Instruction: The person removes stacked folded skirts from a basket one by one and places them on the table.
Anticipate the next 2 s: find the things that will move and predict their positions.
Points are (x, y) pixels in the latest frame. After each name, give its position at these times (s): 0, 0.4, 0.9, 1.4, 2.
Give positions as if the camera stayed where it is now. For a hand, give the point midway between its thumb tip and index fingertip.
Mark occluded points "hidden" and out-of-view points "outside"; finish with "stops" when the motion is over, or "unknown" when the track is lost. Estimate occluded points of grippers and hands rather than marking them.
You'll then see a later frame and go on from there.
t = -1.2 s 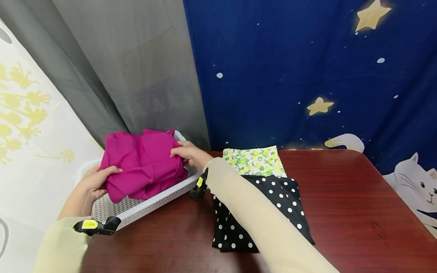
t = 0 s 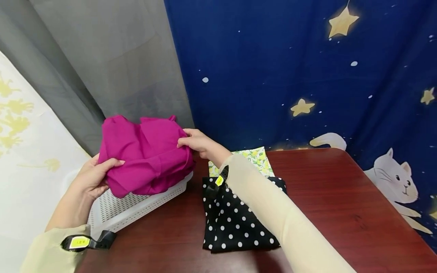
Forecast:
magenta folded skirt: (145, 155) (156, 151) (169, 142) (188, 137) hidden
left hand: (116, 158) (126, 153) (139, 143) (158, 136) unknown
right hand: (172, 142) (183, 136) (196, 130) (215, 125) unknown

